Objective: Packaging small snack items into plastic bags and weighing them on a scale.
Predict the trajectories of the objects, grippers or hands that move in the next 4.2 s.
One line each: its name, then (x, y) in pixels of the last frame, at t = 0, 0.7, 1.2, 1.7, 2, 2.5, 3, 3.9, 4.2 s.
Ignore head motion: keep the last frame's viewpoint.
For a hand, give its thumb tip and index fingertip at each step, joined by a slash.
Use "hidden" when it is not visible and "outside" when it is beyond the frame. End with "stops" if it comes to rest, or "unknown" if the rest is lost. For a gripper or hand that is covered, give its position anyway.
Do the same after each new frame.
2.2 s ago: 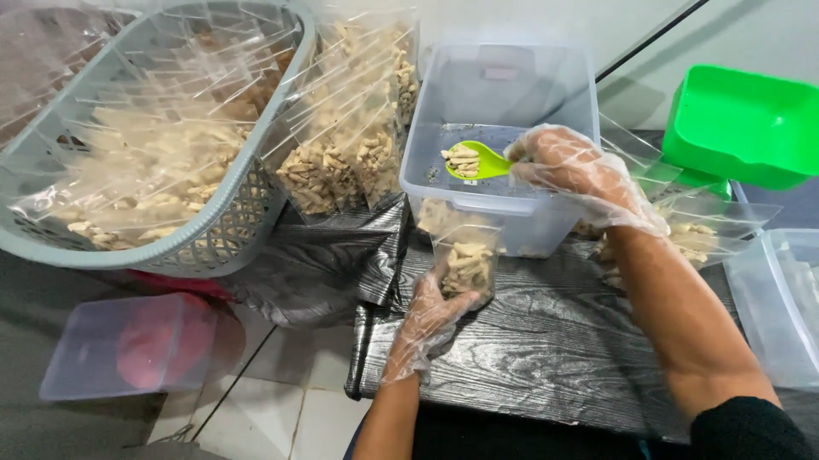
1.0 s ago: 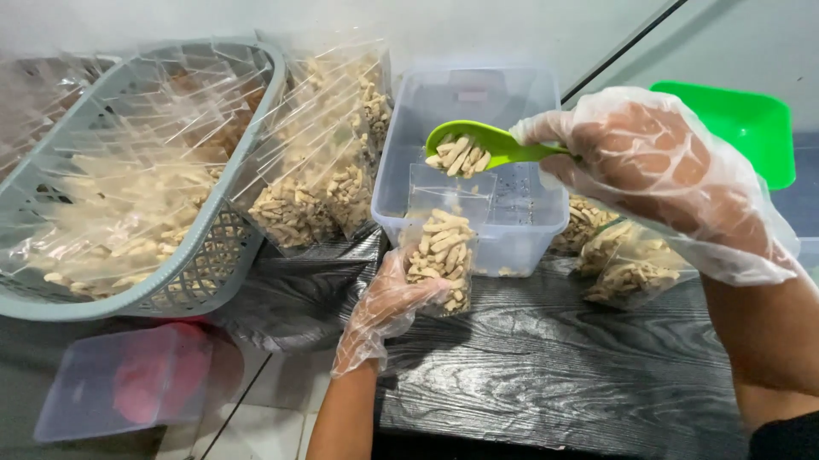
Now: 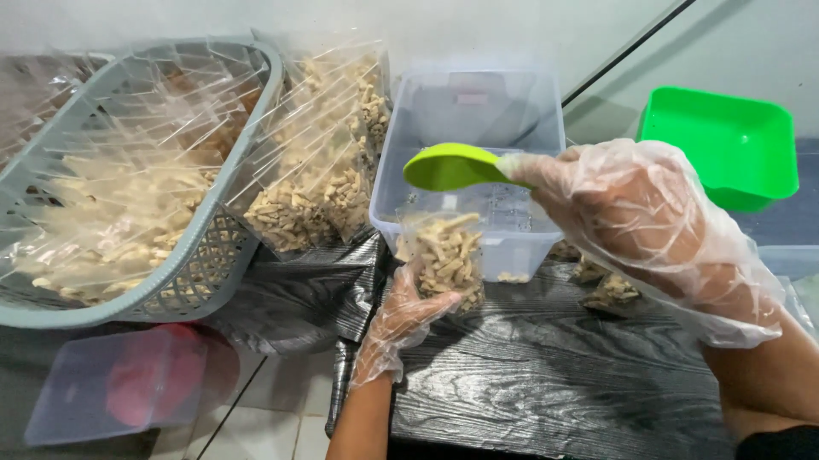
lime green plastic spoon: (481, 166) (459, 217) stops
clear zip bag full of snacks: (447, 257) (462, 296) (457, 297) (457, 297) (457, 297) (457, 297) (473, 295) stops
left hand: (412, 254)/(469, 272) (494, 332)/(479, 272) (372, 325)/(358, 290) (358, 339)/(347, 313) (375, 337)/(368, 312) (434, 326)/(420, 283) (482, 294)/(471, 270) (464, 287)/(470, 288) (456, 287)/(459, 287)
right hand: (556, 192)/(512, 161) (493, 214)/(509, 208) (474, 283)/(486, 290) (386, 353)/(396, 352) (399, 357)/(411, 365) (474, 276)/(458, 258) (492, 285)/(508, 282) (494, 283)/(495, 272) (485, 289)/(494, 279)

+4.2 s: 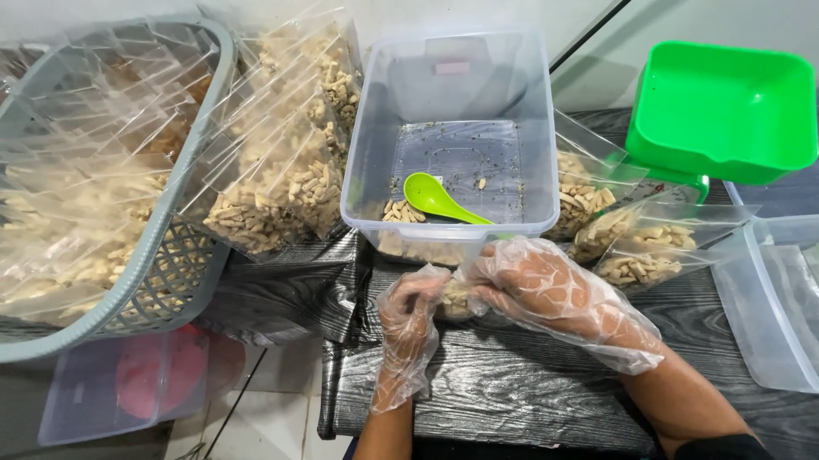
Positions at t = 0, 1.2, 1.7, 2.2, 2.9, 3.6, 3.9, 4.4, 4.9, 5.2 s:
clear zip bag full of snacks: (456, 296) (452, 295) (467, 293) (520, 325) (612, 293) (594, 271) stops
small clear zip bag: hidden hidden hidden hidden hidden hidden hidden outside (801, 254) (517, 376)
left hand: (437, 291)/(443, 288) (493, 323)/(460, 265) (507, 326)/(439, 243) (531, 356)/(529, 300) (612, 334)/(585, 300) (565, 303)/(552, 250) (558, 308)/(550, 254) (547, 316)/(540, 269) (533, 302)/(538, 290) (516, 346)/(540, 337)
right hand: (469, 291)/(479, 279) (471, 295)/(476, 281) (483, 297)/(488, 281) (541, 332)/(525, 312) (662, 311)/(668, 280) outside (806, 317)/outside outside outside (571, 357)/(565, 353)

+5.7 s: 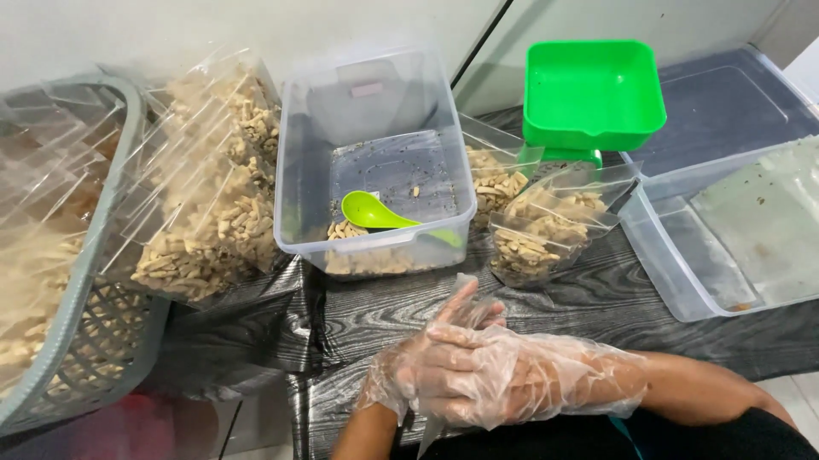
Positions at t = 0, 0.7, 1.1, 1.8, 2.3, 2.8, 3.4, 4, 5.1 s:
lime green plastic spoon: (381, 216) (381, 216) (381, 216) (381, 216) (381, 216) (381, 216) (381, 216) (381, 216) (368, 199)
small clear zip bag: (445, 364) (444, 378) (433, 373) (372, 339) (365, 328) (361, 325) (347, 327) (376, 330) (301, 287)
deep translucent plastic bin: (375, 164) (375, 164) (375, 164) (375, 164) (374, 160) (364, 140) (358, 137) (353, 130) (353, 130)
left hand: (465, 335)/(477, 284) (345, 423)/(371, 396) (434, 382)/(444, 285) (403, 330)/(363, 267) (404, 313)/(353, 265) (398, 306)/(353, 258) (378, 333)/(304, 273) (414, 363)/(339, 297) (339, 279)/(282, 213)
right hand: (442, 397)/(427, 374) (441, 323)/(416, 307) (449, 325)/(438, 323) (425, 282)/(401, 247) (413, 253)/(422, 265) (409, 254)/(403, 260) (406, 286)/(380, 251) (395, 299)/(396, 295) (407, 204)/(416, 210)

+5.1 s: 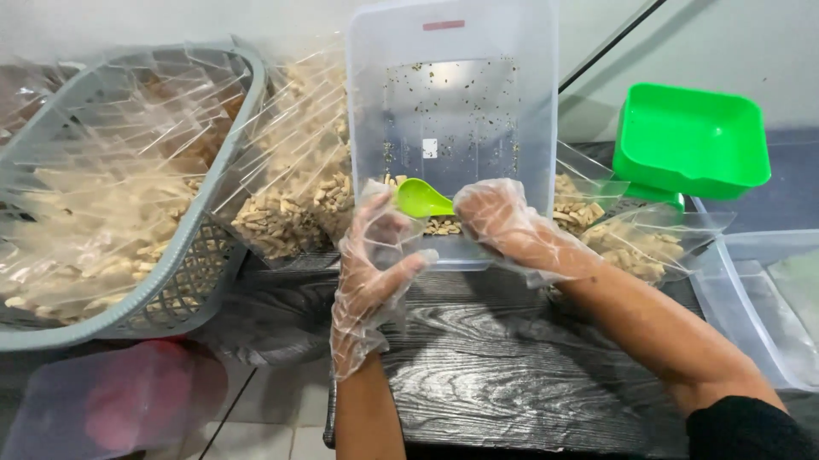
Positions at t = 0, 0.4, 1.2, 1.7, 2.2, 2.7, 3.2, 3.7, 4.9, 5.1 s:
lime green plastic spoon: (438, 202) (438, 201) (418, 210) (472, 181) (458, 203) (450, 188) (467, 175) (465, 193) (452, 207) (437, 207)
small clear zip bag: (394, 262) (383, 294) (386, 291) (386, 289) (392, 286) (388, 284) (398, 302) (409, 307) stops
left hand: (432, 261)/(390, 192) (402, 288)/(385, 221) (407, 293)/(385, 225) (405, 293)/(385, 224) (412, 297)/(385, 225) (402, 299)/(380, 222) (398, 299)/(413, 247) (392, 282)/(443, 248) (380, 297)/(427, 249) (382, 296)/(427, 252)
right hand: (475, 213)/(482, 221) (445, 208)/(451, 210) (438, 209)/(440, 191) (465, 185)/(462, 188) (449, 204)/(443, 205) (478, 174)/(463, 177) (545, 159)/(532, 150) (559, 164)/(538, 164) (451, 215)/(446, 216) (442, 212)/(437, 210)

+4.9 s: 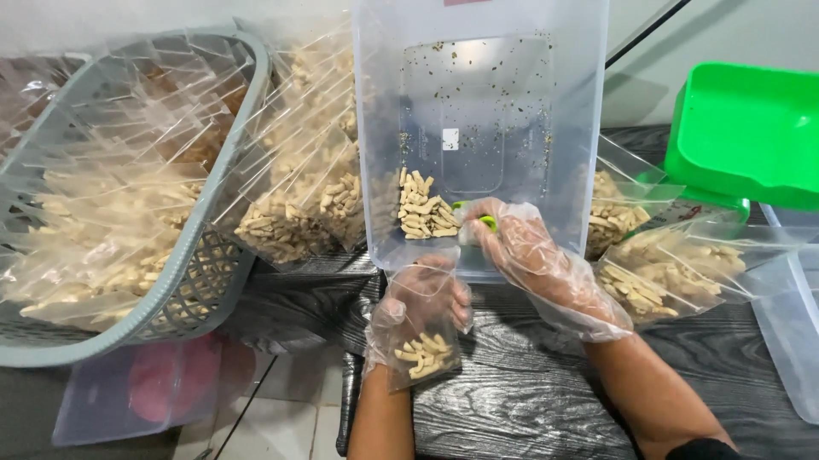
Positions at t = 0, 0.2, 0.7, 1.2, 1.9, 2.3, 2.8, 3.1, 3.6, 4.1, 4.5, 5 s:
lime green plastic spoon: (476, 216) (460, 214) (486, 192) (498, 227) (519, 193) (473, 213) (458, 210) (467, 203) (496, 199) (498, 240) (497, 246) (502, 200)
right hand: (475, 222)/(469, 222) (465, 217)/(459, 214) (548, 165)/(537, 169) (627, 229)/(598, 210) (568, 202)/(560, 190) (485, 213)/(481, 210) (483, 205)/(477, 199) (510, 188)/(514, 177) (595, 179)/(602, 173) (617, 243)/(611, 214) (606, 269)/(601, 238) (510, 195)/(503, 187)

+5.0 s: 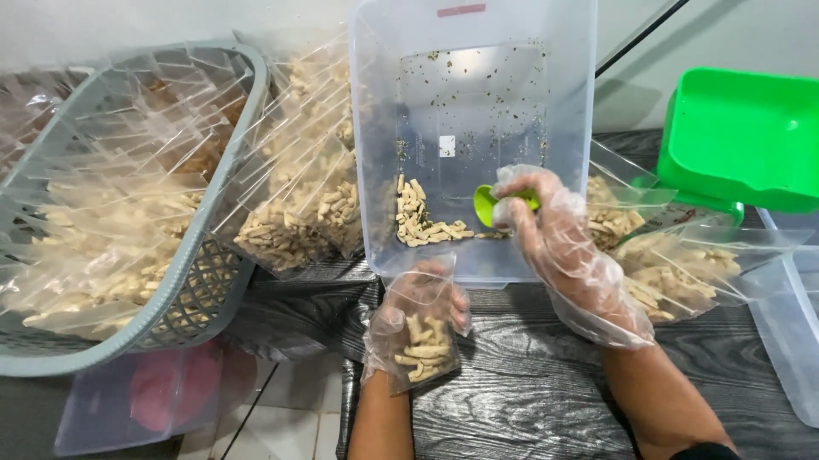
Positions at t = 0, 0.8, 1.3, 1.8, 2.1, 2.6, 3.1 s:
lime green plastic spoon: (496, 203) (452, 213) (473, 196) (496, 223) (495, 239) (496, 248) (514, 207)
right hand: (505, 199)/(498, 191) (479, 208)/(485, 197) (538, 186)/(549, 170) (614, 202)/(617, 190) (613, 232)/(613, 204) (589, 274)/(589, 238) (512, 195)/(514, 183)

